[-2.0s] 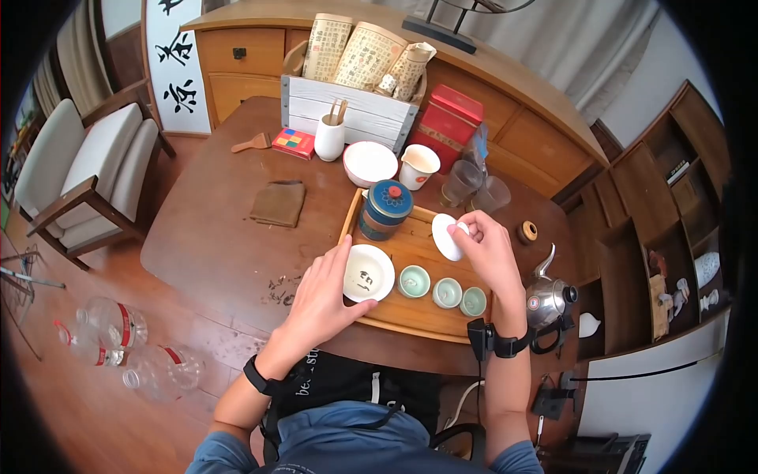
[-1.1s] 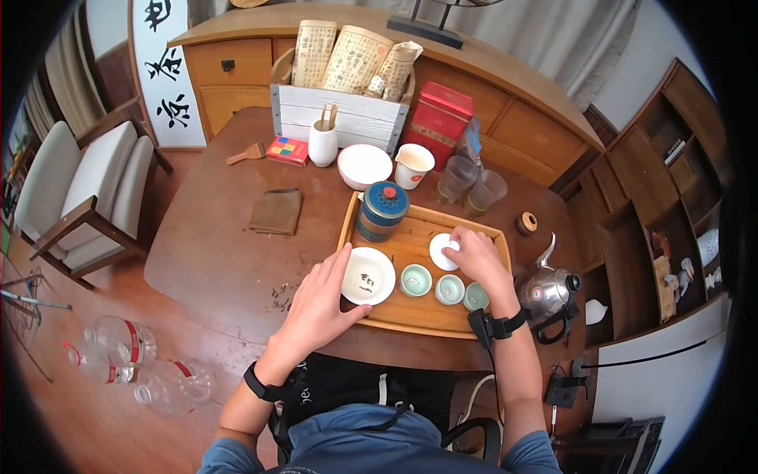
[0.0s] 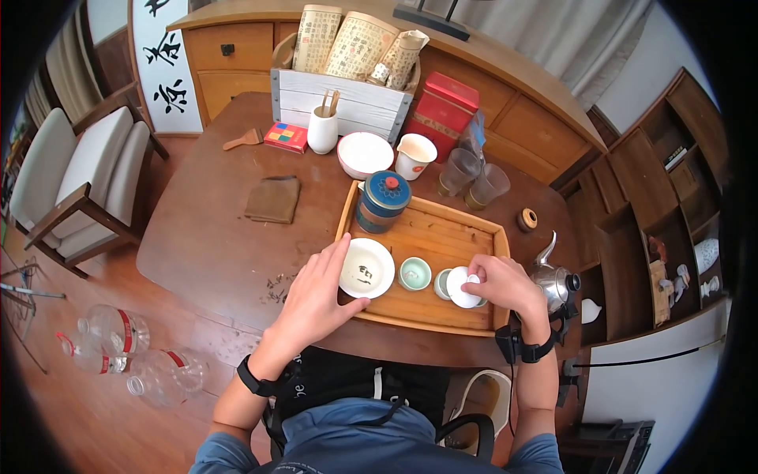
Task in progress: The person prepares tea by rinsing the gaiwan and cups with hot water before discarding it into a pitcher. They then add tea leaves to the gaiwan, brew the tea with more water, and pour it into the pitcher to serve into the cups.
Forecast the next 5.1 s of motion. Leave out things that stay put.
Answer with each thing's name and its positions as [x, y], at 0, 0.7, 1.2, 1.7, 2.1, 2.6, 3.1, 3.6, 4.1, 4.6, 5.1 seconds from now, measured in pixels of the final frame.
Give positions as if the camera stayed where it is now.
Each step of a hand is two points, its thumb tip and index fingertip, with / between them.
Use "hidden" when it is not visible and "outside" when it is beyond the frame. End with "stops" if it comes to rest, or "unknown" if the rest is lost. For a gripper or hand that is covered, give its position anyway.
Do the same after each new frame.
white gaiwan lid: [465, 287] [461, 289] [458, 291] [458, 291] [458, 291] [458, 291] [458, 291] [458, 291] [458, 291] [458, 287] [387, 260]
blue lid with red knob: [387, 190] [387, 190] [387, 190] [382, 190] [401, 175] [410, 178] [438, 205] [455, 227] stops
right hand: [466, 288]/[476, 277] [408, 296]/[408, 256] [411, 226]/[418, 195] [385, 189]/[393, 183] [403, 168]/[407, 167] [416, 167]/[420, 164] [439, 203]/[448, 199] [455, 230]/[466, 223] [423, 251]/[432, 227] [465, 293]/[471, 276] [400, 267]/[405, 249]

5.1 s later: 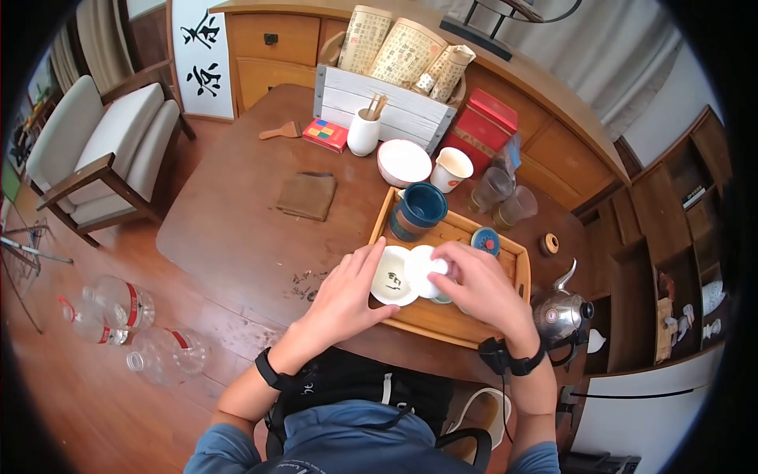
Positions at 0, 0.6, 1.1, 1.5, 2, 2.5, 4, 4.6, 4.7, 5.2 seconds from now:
white gaiwan lid: [426, 270] [402, 271] [398, 272] [399, 271] [393, 274] [392, 274] [466, 221] [465, 209] [464, 208] [462, 201]
white gaiwan bowl: [393, 277] [393, 277] [393, 277] [393, 277] [393, 277] [392, 283] [464, 232] [464, 221] [464, 220] [462, 214]
right hand: [434, 277]/[439, 261] [403, 279]/[407, 259] [401, 279]/[404, 262] [400, 278]/[405, 260] [395, 286]/[401, 261] [390, 313]/[399, 253] [457, 261]/[468, 211] [465, 245]/[469, 198] [467, 242]/[469, 196] [468, 235]/[466, 191]

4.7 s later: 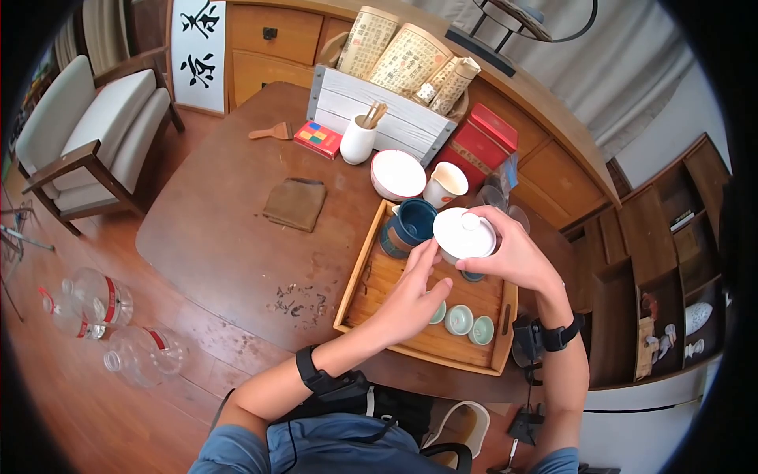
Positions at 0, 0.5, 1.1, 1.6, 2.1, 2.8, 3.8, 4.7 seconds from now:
white gaiwan lid: [464, 232] [466, 225] [467, 229] [468, 228] [465, 224] [461, 220] [459, 213] [470, 238]
white gaiwan bowl: [462, 244] [462, 237] [465, 241] [466, 240] [465, 237] [462, 230] [460, 220] [464, 245]
left hand: [450, 283]/[437, 233] [453, 274]/[434, 227] [458, 281]/[436, 226] [450, 277]/[439, 229] [449, 276]/[443, 232] [445, 274]/[443, 231] [447, 270]/[440, 226] [446, 292]/[449, 246]
right hand: [461, 266]/[466, 217] [463, 258]/[464, 212] [464, 262]/[466, 215] [464, 262]/[466, 215] [461, 261]/[463, 211] [458, 258]/[458, 207] [459, 249]/[454, 200] [459, 276]/[467, 224]

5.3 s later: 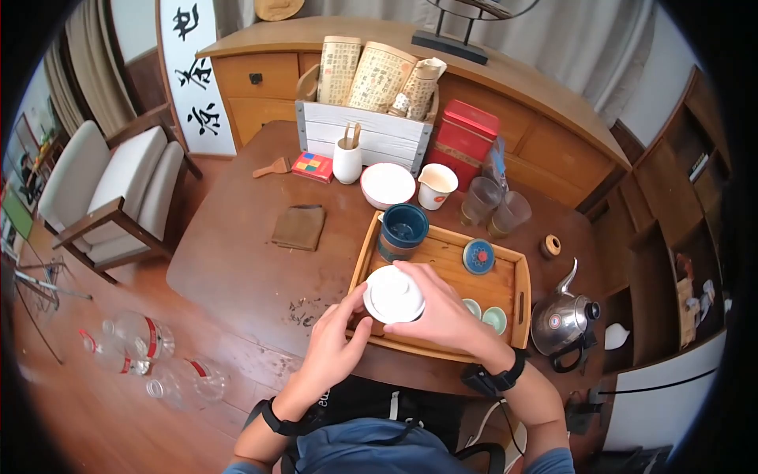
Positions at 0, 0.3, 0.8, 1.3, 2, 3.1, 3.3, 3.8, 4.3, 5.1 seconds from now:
dark blue strainer cup: [404, 225] [404, 225] [404, 225] [404, 225] [404, 225] [404, 225] [404, 225] [401, 224] [411, 203] [448, 251]
left hand: [370, 321]/[365, 284] [364, 324]/[360, 293] [393, 301]/[387, 281] [396, 300]/[392, 280] [406, 318]/[407, 268] [388, 252]/[366, 211] [388, 245]/[376, 210] stops
right hand: [389, 329]/[400, 263] [385, 337]/[394, 271] [391, 335]/[402, 258] [393, 331]/[405, 253] [439, 329]/[442, 287] [455, 252]/[460, 221] [447, 255]/[453, 220] [396, 249]/[397, 204] [412, 227]/[410, 188] [446, 273]/[443, 233]

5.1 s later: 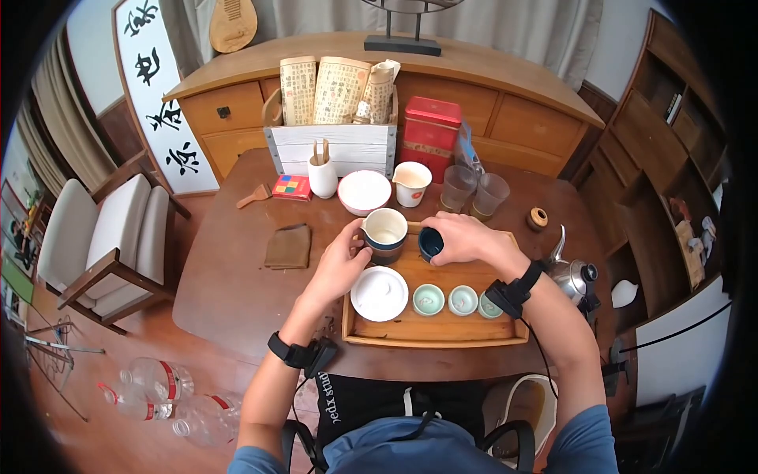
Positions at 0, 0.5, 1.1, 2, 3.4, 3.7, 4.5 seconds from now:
blue lid with red knob: [464, 243] [465, 243] [445, 236] [451, 234] hidden [456, 236] [456, 236]
dark blue strainer cup: [432, 243] [434, 245] [434, 245] [447, 242] hidden [454, 245] [454, 245]
blue ceramic pitcher with brown band: [384, 236] [384, 236] [383, 236] [384, 235] [457, 244] [483, 275] [473, 296]
left hand: [368, 249]/[361, 220] [369, 247]/[360, 220] [369, 248]/[361, 220] [370, 249]/[360, 220] [442, 270]/[429, 226] [463, 302]/[458, 262] [462, 341]/[446, 296]
right hand: [435, 264]/[425, 228] [470, 245]/[469, 233] [449, 234]/[450, 226] [449, 259]/[440, 225] [444, 277]/[455, 220] [469, 308]/[483, 252] [468, 324]/[475, 271]

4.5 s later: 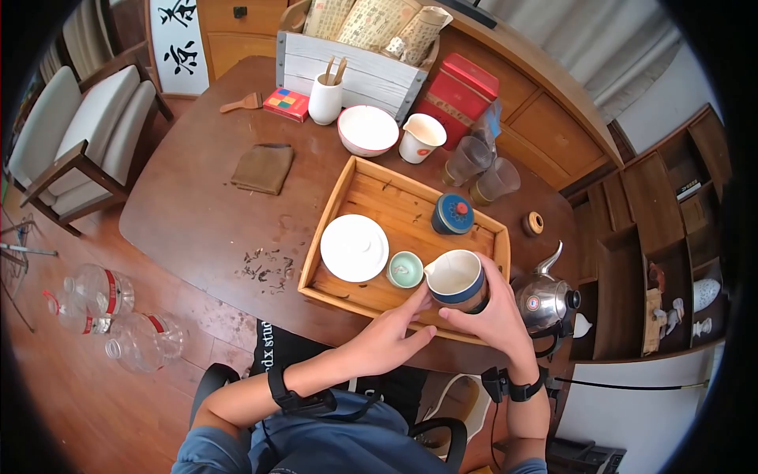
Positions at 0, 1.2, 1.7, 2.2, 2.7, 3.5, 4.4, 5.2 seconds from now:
blue ceramic pitcher with brown band: [457, 282] [456, 270] [460, 271] [479, 287] [481, 290] [480, 293] stops
left hand: [434, 330]/[428, 274] [436, 330]/[431, 269] [438, 329]/[428, 266] [449, 346]/[449, 284] [458, 348]/[454, 291] [457, 350]/[456, 290] stops
right hand: [445, 313]/[468, 256] [446, 305]/[465, 239] [449, 305]/[473, 242] [465, 318]/[492, 260] [469, 322]/[493, 264] [471, 322]/[495, 267] [464, 321]/[492, 268] [466, 325]/[493, 270]

